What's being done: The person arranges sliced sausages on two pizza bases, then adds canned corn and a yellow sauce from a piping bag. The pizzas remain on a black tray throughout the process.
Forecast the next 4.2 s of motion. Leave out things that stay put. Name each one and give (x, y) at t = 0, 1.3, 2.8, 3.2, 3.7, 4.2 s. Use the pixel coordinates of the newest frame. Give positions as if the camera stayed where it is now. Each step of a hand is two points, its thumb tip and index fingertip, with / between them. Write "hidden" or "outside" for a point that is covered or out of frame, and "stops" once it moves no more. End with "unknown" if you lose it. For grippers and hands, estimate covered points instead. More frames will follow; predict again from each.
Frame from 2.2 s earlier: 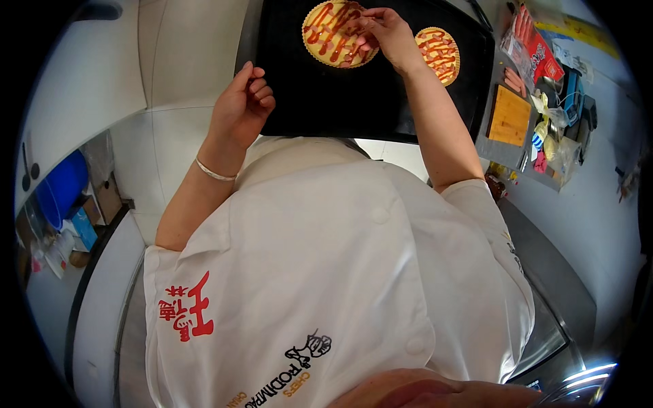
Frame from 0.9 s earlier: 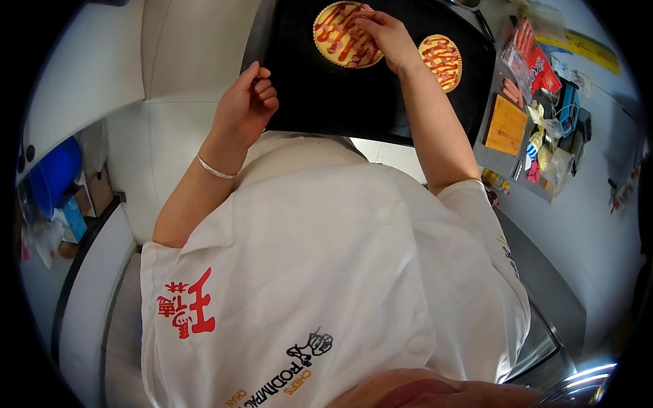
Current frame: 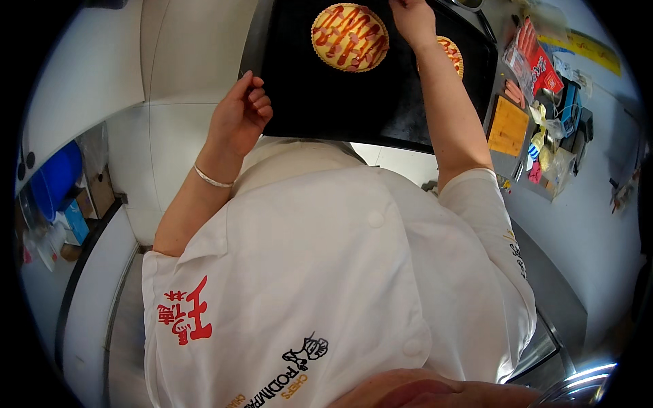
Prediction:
handful of sausage slices: hidden hidden (414, 32) (396, 36) (374, 26) (381, 43)
right hand: outside (371, 11)/outside (421, 36)/(418, 22) (405, 34)/(402, 27) (379, 29)/(376, 24) (392, 54)/(384, 44)

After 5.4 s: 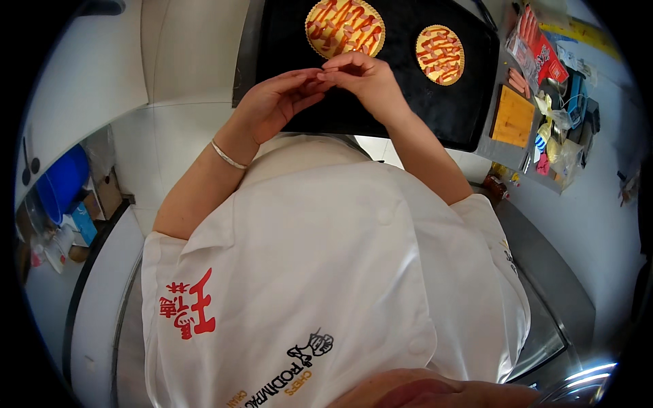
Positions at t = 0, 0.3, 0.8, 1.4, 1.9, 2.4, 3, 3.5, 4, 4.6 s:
left hand: (301, 72)/(321, 70) (303, 74)/(314, 67) (278, 78)/(288, 69) (305, 60)/(326, 45) (282, 58)/(288, 58) (271, 74)/(280, 69) (361, 92)/(363, 88) (354, 94)/(354, 90) (363, 99)/(362, 94) (410, 92)/(411, 87)
right hand: (331, 73)/(328, 66) (378, 34)/(379, 32) (334, 55)/(337, 47) (378, 44)/(377, 44) (327, 36)/(332, 36) (356, 21)/(358, 23) (383, 88)/(380, 84) (380, 12)/(378, 10) (360, 3)/outside (431, 77)/(428, 71)

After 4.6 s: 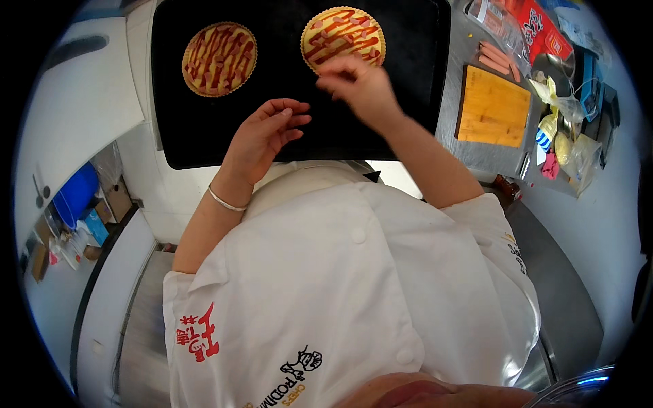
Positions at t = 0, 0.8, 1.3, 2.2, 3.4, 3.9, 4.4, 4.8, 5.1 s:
left hand: (289, 109)/(297, 100) (277, 109)/(288, 99) (303, 115)/(313, 109) (277, 109)/(277, 105) (169, 57)/(173, 48) (267, 123)/(273, 116) (259, 105)/(256, 97) (234, 57)/(227, 56) (240, 56)/(231, 54)
right hand: (319, 81)/(318, 74) (345, 19)/(346, 11) (328, 104)/(325, 98) (346, 55)/(352, 51) (345, 73)/(350, 68) (305, 118)/(300, 106) (308, 111)/(305, 107) (316, 111)/(312, 108) (318, 111)/(315, 108)

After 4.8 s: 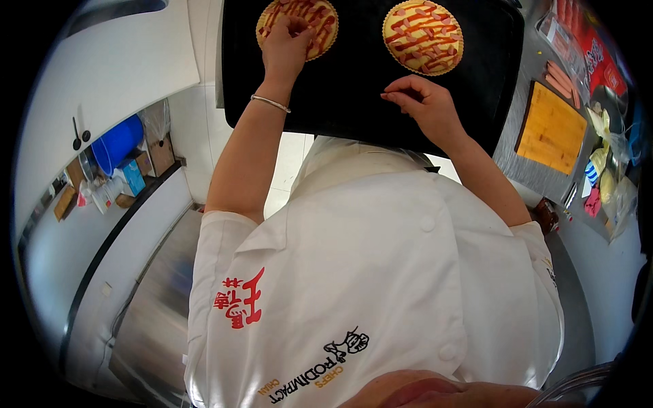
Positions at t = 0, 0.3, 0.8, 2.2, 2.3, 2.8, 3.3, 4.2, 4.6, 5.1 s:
stainless steel fridge door: hidden hidden hidden hidden hidden hidden hidden (489, 149) (419, 175) (380, 178)
left hand: (311, 29)/(303, 27) (317, 29)/(307, 26) (301, 37)/(294, 32) (368, 124)/(378, 104) (395, 143)/(411, 126) (410, 112)/(413, 95) (452, 160)/(454, 146) (334, 225)/(331, 219) (431, 203)/(414, 194) (374, 214)/(359, 204)
right hand: (391, 95)/(387, 91) (393, 96)/(390, 92) (394, 97)/(395, 91) (409, 119)/(401, 131) (407, 122)/(398, 133) (509, 140)/(515, 115) (502, 187)/(503, 174) (493, 171)/(501, 158) (466, 210)/(463, 200) (418, 101)/(414, 83)

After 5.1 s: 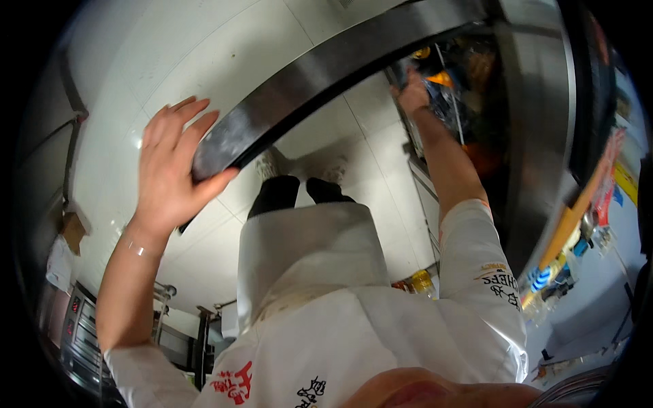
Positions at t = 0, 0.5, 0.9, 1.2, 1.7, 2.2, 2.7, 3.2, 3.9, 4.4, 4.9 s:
green can of corn: (419, 55) (407, 80) (425, 262) hidden hidden hidden hidden hidden hidden hidden hidden
stainless steel fridge door: (321, 78) (334, 56) (382, 108) (602, 281) hidden hidden hidden hidden hidden hidden hidden
left hand: (227, 167)/(213, 115) (206, 157)/(196, 104) (323, 220)/(301, 178) (414, 376)/(530, 359) unknown
right hand: (391, 87)/(409, 67) (400, 85)/(404, 84) (415, 273)/(429, 270) outside unknown

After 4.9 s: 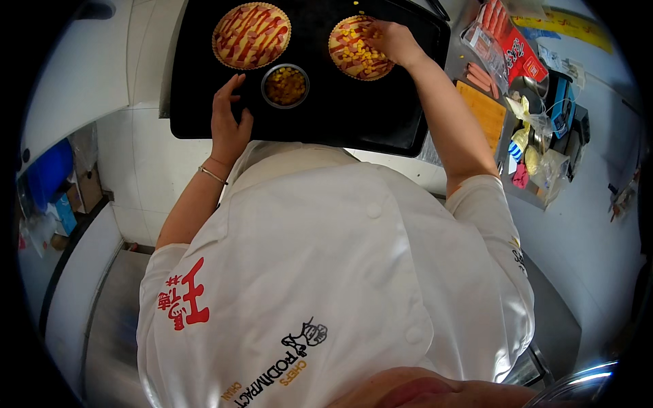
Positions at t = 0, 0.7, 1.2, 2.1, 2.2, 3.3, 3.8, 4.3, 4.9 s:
green can of corn: (286, 87) (286, 87) (286, 87) (286, 87) (286, 87) (286, 87) (305, 85) (360, 84) (389, 67)
left hand: (244, 110)/(239, 76) (227, 101)/(221, 72) (226, 100)/(220, 70) (232, 96)/(229, 67) (232, 96)/(230, 67) (239, 111)/(234, 78) (302, 105)/(289, 61) (337, 102)/(323, 44) (343, 90)/(331, 36)
right hand: (367, 40)/(365, 28) (387, 47)/(384, 38) (382, 25)/(379, 17) (377, 58)/(369, 51) (370, 62)/(361, 57) (361, 9)/(356, 1) (315, 59)/(301, 49) (369, 49)/(362, 36) (409, 27)/(390, 21)

